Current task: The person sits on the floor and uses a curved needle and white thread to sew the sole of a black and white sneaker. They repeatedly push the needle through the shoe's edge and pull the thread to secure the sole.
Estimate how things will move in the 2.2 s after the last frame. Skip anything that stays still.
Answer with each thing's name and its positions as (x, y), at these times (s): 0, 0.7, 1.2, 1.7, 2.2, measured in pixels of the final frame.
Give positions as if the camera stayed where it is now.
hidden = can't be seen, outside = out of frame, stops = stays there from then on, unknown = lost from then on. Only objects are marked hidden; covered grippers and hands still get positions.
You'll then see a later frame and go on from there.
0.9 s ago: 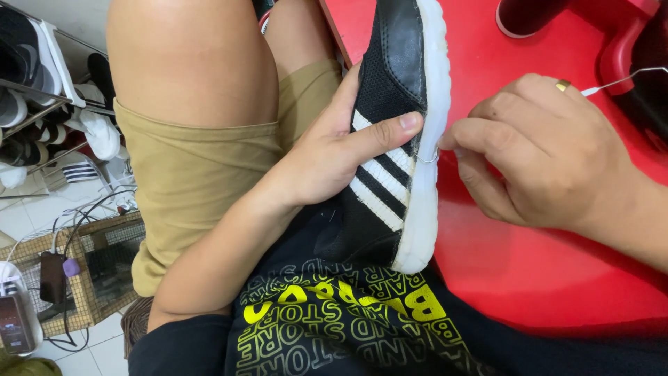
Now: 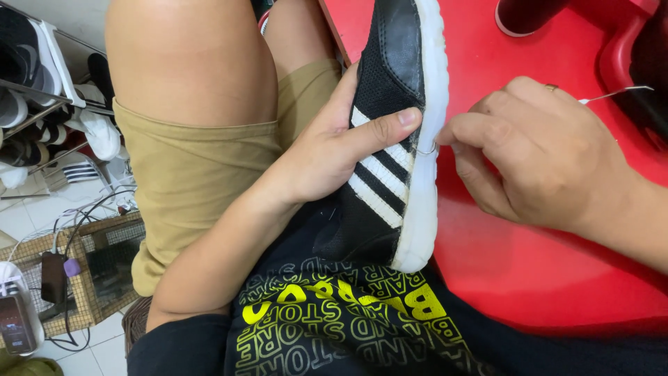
curved metal needle tool: (605, 96) (607, 91) (598, 83) (593, 85) (603, 84)

